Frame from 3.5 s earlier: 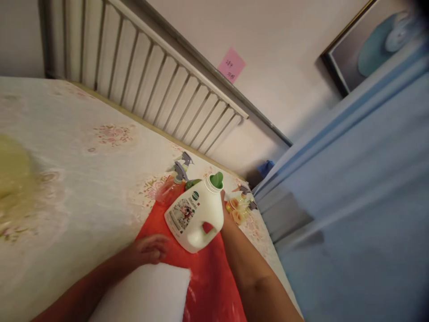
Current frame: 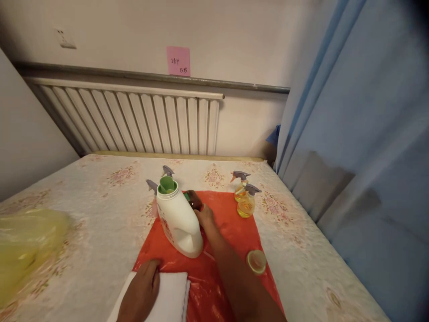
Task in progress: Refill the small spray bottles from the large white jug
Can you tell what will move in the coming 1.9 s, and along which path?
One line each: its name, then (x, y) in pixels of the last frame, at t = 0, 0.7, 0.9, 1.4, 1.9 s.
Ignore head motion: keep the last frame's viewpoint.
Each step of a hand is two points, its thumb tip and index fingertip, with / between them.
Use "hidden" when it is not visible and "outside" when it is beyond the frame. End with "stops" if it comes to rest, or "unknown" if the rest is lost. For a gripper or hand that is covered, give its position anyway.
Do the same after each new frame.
brown bottle with green label: (193, 200) (224, 235) (205, 265) (162, 270) (155, 259)
left hand: (156, 270)/(161, 262) (160, 266)/(163, 258) (175, 285)/(167, 254) (163, 288)/(150, 259) (157, 269)/(144, 251)
right hand: (196, 211)/(198, 207) (232, 256)/(235, 240) (221, 289)/(216, 264) (207, 273)/(205, 259) (245, 208)/(254, 200)

